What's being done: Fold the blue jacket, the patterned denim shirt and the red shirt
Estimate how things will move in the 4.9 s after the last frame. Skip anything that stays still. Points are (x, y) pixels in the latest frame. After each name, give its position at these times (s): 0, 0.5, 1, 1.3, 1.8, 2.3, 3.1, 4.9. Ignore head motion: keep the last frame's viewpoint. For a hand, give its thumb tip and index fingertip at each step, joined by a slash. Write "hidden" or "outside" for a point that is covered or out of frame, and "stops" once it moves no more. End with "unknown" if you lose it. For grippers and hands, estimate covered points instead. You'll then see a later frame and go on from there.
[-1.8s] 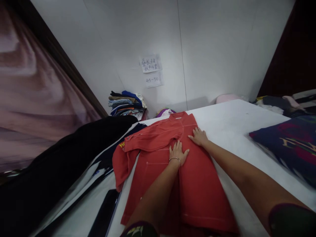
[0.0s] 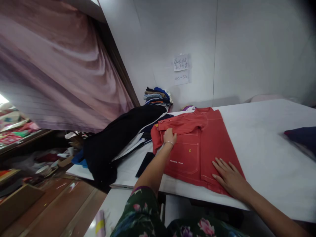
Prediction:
right hand: (213, 176)/(211, 162) (212, 175)/(211, 162) (212, 155)/(212, 145) (208, 143)/(209, 138) (220, 136)/(216, 133) (224, 144)/(220, 139) (220, 132)/(221, 132) (217, 130)/(215, 131)

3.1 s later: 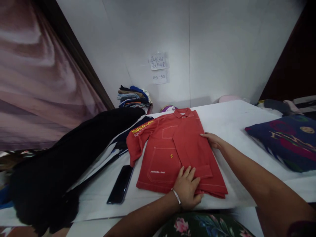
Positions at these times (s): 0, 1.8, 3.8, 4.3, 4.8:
red long-sleeved shirt: (177, 146) (177, 145) (174, 144) (199, 150) (200, 154)
left hand: (204, 197)/(201, 180) (217, 205)/(204, 174) (183, 169)/(190, 169) (187, 182)/(198, 180) (181, 202)/(189, 197)
right hand: (199, 134)/(199, 133) (196, 132)/(194, 133) (193, 120)/(192, 120) (234, 138)/(234, 134) (242, 146)/(244, 139)

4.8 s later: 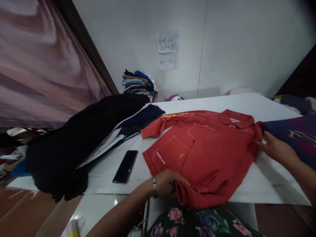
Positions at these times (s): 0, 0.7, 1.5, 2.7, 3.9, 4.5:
red long-sleeved shirt: (203, 146) (200, 144) (187, 132) (194, 134) (196, 142) (195, 140)
left hand: (182, 189)/(190, 185) (181, 186)/(190, 182) (155, 153)/(157, 155) (148, 152)/(152, 150) (154, 167)/(160, 160) (151, 172)/(158, 166)
right hand: (251, 142)/(253, 135) (180, 124)/(176, 116) (185, 113)/(184, 108) unknown

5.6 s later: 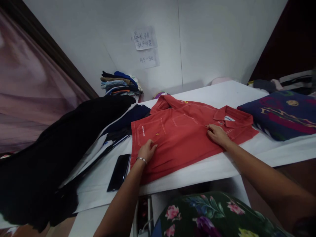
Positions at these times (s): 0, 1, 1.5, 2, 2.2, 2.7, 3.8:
left hand: (156, 145)/(154, 145) (140, 140)/(139, 138) (138, 136)/(136, 137) (142, 137)/(137, 134) (160, 148)/(154, 142) (160, 149)/(155, 143) (155, 169)/(163, 159)
right hand: (208, 131)/(204, 128) (190, 139)/(186, 130) (190, 139)/(186, 130) (189, 138)/(186, 130) (189, 138)/(186, 130) (234, 136)/(229, 132) (249, 130)/(244, 129)

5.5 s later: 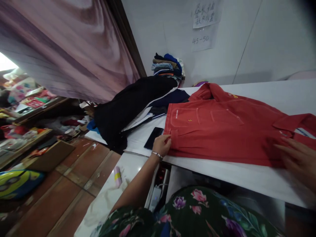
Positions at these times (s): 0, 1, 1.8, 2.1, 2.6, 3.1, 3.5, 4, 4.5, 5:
left hand: (170, 140)/(172, 136) (194, 142)/(189, 131) (201, 141)/(197, 130) (201, 138)/(196, 129) (219, 141)/(215, 128) stops
right hand: (282, 155)/(271, 144) (231, 154)/(226, 143) (231, 136)/(230, 126) (234, 137)/(235, 127) (258, 128)/(255, 120) (295, 116)/(300, 118) (282, 112)/(285, 106) (261, 104)/(263, 107) (253, 106)/(255, 101) (244, 115)/(245, 111)

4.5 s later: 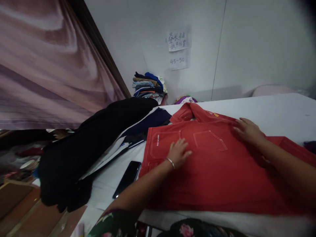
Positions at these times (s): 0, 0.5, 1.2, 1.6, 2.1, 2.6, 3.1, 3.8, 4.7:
red long-sleeved shirt: (211, 155) (209, 156) (206, 154) (208, 153) (212, 167) (208, 160) (209, 161) (209, 161) (217, 163)
left hand: (191, 152)/(188, 143) (160, 129)/(160, 128) (176, 118)/(173, 115) (171, 84)/(170, 82) (208, 126)/(216, 135) (238, 201)/(247, 216) (202, 159)/(200, 154) (229, 190)/(222, 169) (165, 131)/(169, 128)
right hand: (234, 127)/(235, 121) (227, 137)/(227, 131) (226, 136)/(226, 130) (226, 136)/(226, 130) (230, 129)/(227, 127) (245, 180)/(234, 175) (239, 195)/(229, 169) (238, 178)/(229, 166) outside

